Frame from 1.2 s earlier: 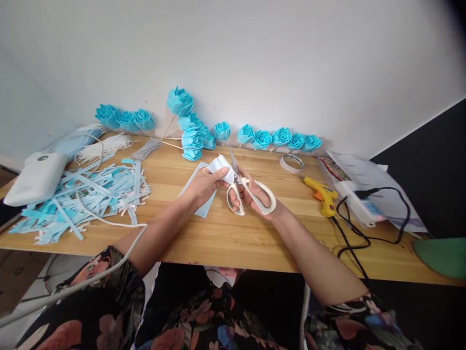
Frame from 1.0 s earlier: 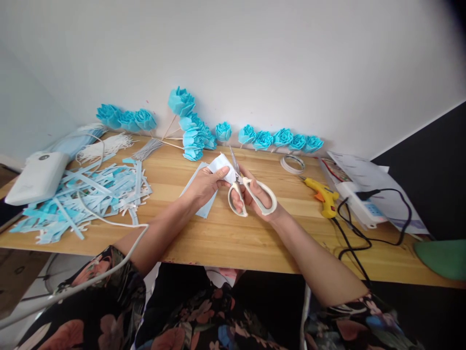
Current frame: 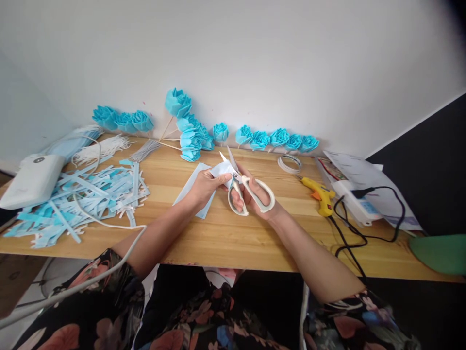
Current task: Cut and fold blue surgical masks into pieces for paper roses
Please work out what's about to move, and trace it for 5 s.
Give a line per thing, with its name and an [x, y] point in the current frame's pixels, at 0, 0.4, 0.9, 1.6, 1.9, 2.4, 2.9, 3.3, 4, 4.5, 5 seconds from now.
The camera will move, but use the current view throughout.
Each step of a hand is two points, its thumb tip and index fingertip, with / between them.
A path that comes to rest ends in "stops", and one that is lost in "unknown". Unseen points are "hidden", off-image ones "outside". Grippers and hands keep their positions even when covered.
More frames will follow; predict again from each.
white-handled scissors: [242, 186] [243, 185] [272, 166] [280, 176] stops
small folded mask piece: [223, 173] [223, 174] [225, 174] [235, 177] [236, 180] [239, 178] [241, 182] [242, 184] [244, 183] [264, 191] [239, 189]
left hand: [235, 175]/[230, 180] [235, 176]/[232, 179] [234, 174]/[230, 178] [240, 182]/[237, 180] [244, 185]/[240, 180] [240, 180]/[233, 183] [240, 176]/[231, 183] [242, 182]/[234, 187] [241, 181]/[232, 187] [235, 180]/[234, 183] [239, 183]/[236, 194]
right hand: [250, 177]/[231, 163] [246, 180]/[234, 161] [262, 167]/[270, 153] [263, 163]/[250, 168] [238, 183]/[243, 187] [244, 176]/[252, 186] [241, 180]/[248, 186] [242, 180]/[239, 171] [255, 168]/[251, 172] [263, 173]/[263, 176] [245, 185]/[244, 186]

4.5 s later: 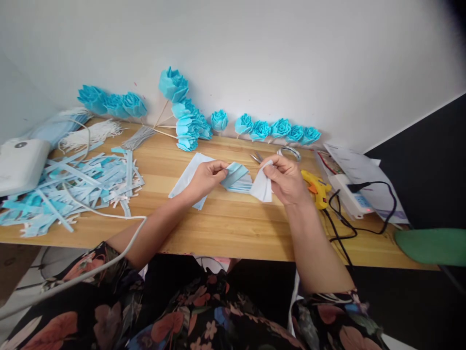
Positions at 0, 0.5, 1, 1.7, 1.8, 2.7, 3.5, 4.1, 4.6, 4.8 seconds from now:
small folded mask piece: [262, 184] [237, 181] [236, 178] [234, 180] [234, 181] [230, 172] [237, 183] [240, 178] [230, 172] [231, 172]
left hand: [233, 171]/[232, 174] [237, 174]/[234, 186] [227, 158]/[234, 156] [237, 170]/[232, 180] [236, 172]/[233, 179] [229, 164]/[223, 168] [235, 182]/[240, 167] [242, 179]/[237, 180] [235, 165]/[231, 168] [235, 165]/[231, 168]
right hand: [263, 165]/[262, 168] [243, 177]/[243, 178] [241, 169]/[239, 168] [239, 173]/[238, 172] [239, 174]/[237, 172] [235, 179]/[234, 158] [242, 178]/[237, 178] [245, 169]/[245, 171] [242, 170]/[245, 158] [241, 172]/[242, 159]

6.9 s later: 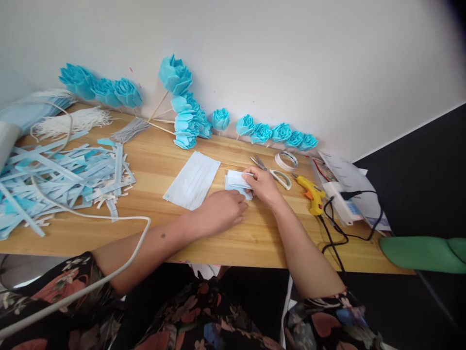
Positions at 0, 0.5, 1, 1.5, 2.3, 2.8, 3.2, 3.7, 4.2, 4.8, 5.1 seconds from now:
small folded mask piece: [238, 181] [238, 179] [237, 181] [237, 181] [264, 180] [239, 186] [237, 182] [237, 182] hidden hidden hidden
stack of cut mask pieces: [238, 186] [238, 186] [238, 186] [238, 186] [238, 186] [238, 186] [238, 186] [238, 186] [245, 190] [242, 173] [241, 176]
left hand: [244, 217]/[240, 213] [244, 212]/[249, 194] [246, 215]/[248, 201] [247, 215]/[248, 201] [256, 232]/[253, 232] [258, 229]/[258, 231] [244, 205]/[250, 200] [244, 210]/[243, 210] [237, 190]/[248, 181] [235, 172]/[235, 156] [239, 178]/[240, 166]
right hand: [243, 176]/[242, 178] [243, 175]/[242, 179] [239, 171]/[234, 173] [235, 174]/[236, 176] [265, 172]/[268, 173] [238, 184]/[233, 176] [239, 185]/[230, 173] [236, 182]/[232, 173] [239, 182]/[239, 183] [240, 180]/[240, 169] [243, 177]/[242, 173]

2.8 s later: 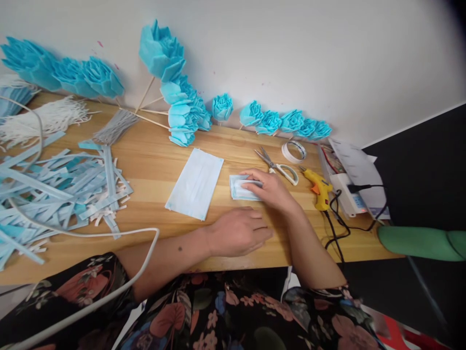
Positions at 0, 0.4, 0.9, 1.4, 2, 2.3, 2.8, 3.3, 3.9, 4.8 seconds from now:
stack of cut mask pieces: [245, 190] [245, 190] [245, 190] [252, 192] [249, 173] [249, 177] [246, 177] stops
left hand: [267, 237]/[266, 237] [251, 209]/[257, 203] [251, 213]/[249, 211] [244, 195]/[256, 185] [242, 175]/[241, 156] [246, 182]/[246, 166] [241, 184]/[243, 163] [240, 187]/[244, 154] [237, 185]/[242, 154] [241, 178]/[232, 146]
right hand: [243, 185]/[238, 176] [245, 186]/[235, 174] [241, 183]/[237, 172] [245, 183]/[245, 184] [246, 182]/[246, 169] [250, 180]/[249, 175] [243, 185]/[242, 168] [242, 186]/[241, 166] [242, 186]/[241, 168] [243, 184]/[245, 179]

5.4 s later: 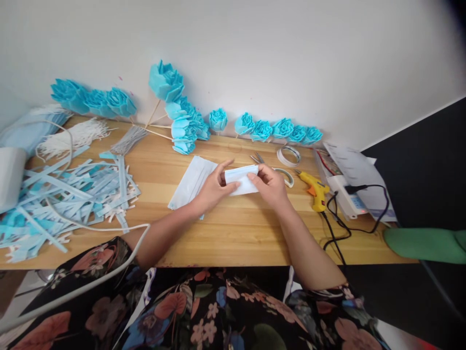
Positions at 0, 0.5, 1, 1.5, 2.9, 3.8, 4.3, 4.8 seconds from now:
light blue pleated mask sheet: [192, 183] [192, 183] [192, 183] [192, 183] [192, 183] [192, 183] [190, 180] [232, 163]
left hand: [240, 183]/[236, 163] [231, 177]/[228, 158] [242, 208]/[246, 190] [216, 163]/[218, 168] [179, 177]/[173, 180] [178, 175]/[174, 177] [183, 161]/[175, 165] [214, 147]/[213, 150]
right hand: [248, 175]/[251, 179] [244, 179]/[251, 185] [253, 175]/[248, 170] [245, 181]/[237, 180] [242, 180]/[235, 180] [242, 180]/[236, 180] [247, 172]/[240, 173] [239, 166]/[232, 169]

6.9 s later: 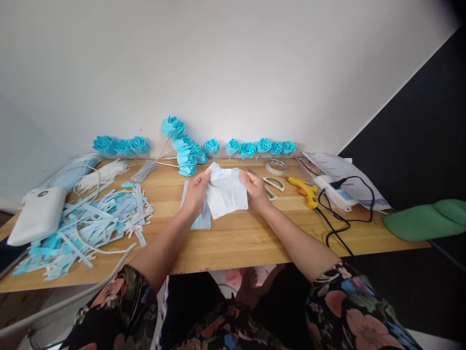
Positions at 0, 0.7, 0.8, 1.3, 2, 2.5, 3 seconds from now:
light blue pleated mask sheet: [226, 191] [226, 191] [228, 188] [226, 188] [225, 192] [229, 187] [222, 182]
right hand: [240, 173]/[243, 185] [239, 174]/[239, 183] [241, 172]/[240, 180] [238, 173]/[237, 175] [235, 174]/[235, 183] [245, 169]/[245, 182] [241, 173]/[241, 187]

